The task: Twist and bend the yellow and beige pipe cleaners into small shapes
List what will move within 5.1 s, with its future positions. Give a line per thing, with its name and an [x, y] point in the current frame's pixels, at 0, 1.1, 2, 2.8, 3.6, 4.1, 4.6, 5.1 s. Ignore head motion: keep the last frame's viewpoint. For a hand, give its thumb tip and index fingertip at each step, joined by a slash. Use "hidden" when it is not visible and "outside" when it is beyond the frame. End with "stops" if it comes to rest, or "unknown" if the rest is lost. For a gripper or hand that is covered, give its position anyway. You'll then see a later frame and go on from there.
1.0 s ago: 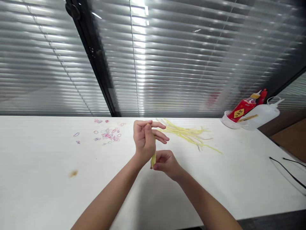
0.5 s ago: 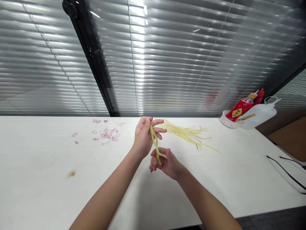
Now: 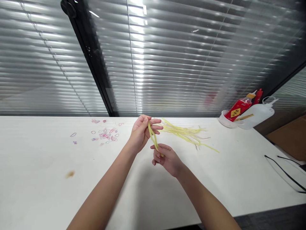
yellow pipe cleaner: [153, 138] [153, 143] [150, 140] [158, 129] [174, 137] [169, 134] stops
left hand: [150, 117]/[150, 120] [158, 121]/[157, 125] [152, 119]/[152, 122] [159, 128]/[161, 125] [167, 131]/[166, 134] [172, 135]/[174, 137] [173, 138]/[173, 138] [171, 137]/[173, 137]
right hand: [157, 147]/[152, 148] [150, 155]/[151, 155] [152, 152]/[147, 150] [161, 142]/[158, 144] [170, 138]/[170, 133] [174, 135]/[172, 134] [174, 135]/[173, 130] [172, 136]/[168, 136]

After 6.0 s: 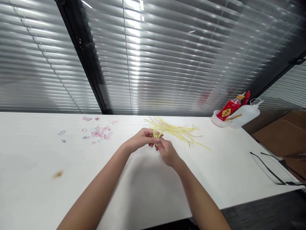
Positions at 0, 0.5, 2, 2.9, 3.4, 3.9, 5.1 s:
left hand: [160, 140]/[164, 139] [157, 137]/[157, 139] [159, 132]/[155, 136] [155, 128]/[149, 132] [155, 128]/[152, 130] [156, 125]/[156, 128] [154, 125]/[158, 125]
right hand: [157, 141]/[152, 146] [157, 142]/[152, 149] [158, 139]/[155, 144] [156, 139]/[152, 145] [158, 138]/[156, 143] [158, 137]/[155, 142] [161, 135]/[158, 140]

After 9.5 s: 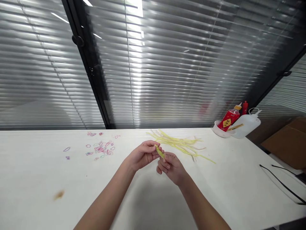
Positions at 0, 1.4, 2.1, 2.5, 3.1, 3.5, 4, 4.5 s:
yellow pipe cleaner: [160, 153] [159, 148] [163, 169] stops
left hand: [156, 149]/[158, 144] [159, 141]/[158, 142] [157, 140]/[155, 135] [157, 143]/[157, 140] [157, 147]/[156, 145] [157, 152]/[153, 148] [157, 153]/[153, 146] [158, 146]/[158, 151]
right hand: [163, 155]/[166, 164] [161, 151]/[159, 157] [179, 139]/[177, 141] [178, 144]/[178, 141] [175, 148]/[174, 140] [175, 150]/[172, 141] [174, 148]/[172, 148] [171, 147]/[170, 145]

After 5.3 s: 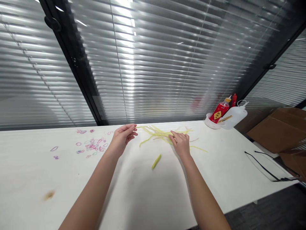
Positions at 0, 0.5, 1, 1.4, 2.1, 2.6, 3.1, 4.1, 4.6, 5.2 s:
yellow pipe cleaner: [155, 131] [157, 127] [161, 121] [164, 127] [160, 130] [164, 145] [165, 150] [160, 147] stops
left hand: [135, 127]/[136, 126] [133, 126]/[136, 124] [153, 140]/[154, 139] [157, 145]/[158, 147] [157, 148]/[157, 149] [156, 160]/[159, 162] [155, 166]/[157, 168] [159, 151]/[160, 159] [159, 153]/[159, 160] [158, 154]/[158, 162]
right hand: [171, 136]/[171, 132] [175, 134]/[172, 131] [165, 139]/[164, 138] [161, 142]/[161, 142] [159, 142]/[157, 141] [165, 152]/[159, 148] [161, 155]/[165, 154] [162, 143]/[159, 143] [161, 144]/[160, 147] [165, 141]/[164, 143]

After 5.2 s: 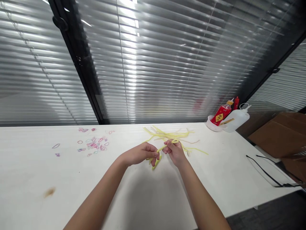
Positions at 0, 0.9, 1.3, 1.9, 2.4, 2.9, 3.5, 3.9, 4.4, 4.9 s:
yellow pipe cleaner: [161, 149] [161, 149] [159, 142] [158, 139] [160, 141] [159, 142] [155, 141] stops
left hand: [159, 155]/[159, 162] [159, 155]/[160, 162] [158, 147]/[159, 153] [157, 143]/[158, 150] [162, 143]/[164, 153] [161, 143]/[162, 148] [158, 138]/[159, 142] [159, 139]/[161, 142] [159, 140]/[162, 143] [157, 138]/[158, 144]
right hand: [166, 141]/[165, 144] [174, 136]/[170, 140] [169, 137]/[169, 137] [163, 140]/[162, 145] [161, 141]/[161, 149] [159, 143]/[157, 148] [158, 147]/[154, 149] [158, 149]/[156, 149] [156, 151]/[157, 150] [155, 148]/[153, 148]

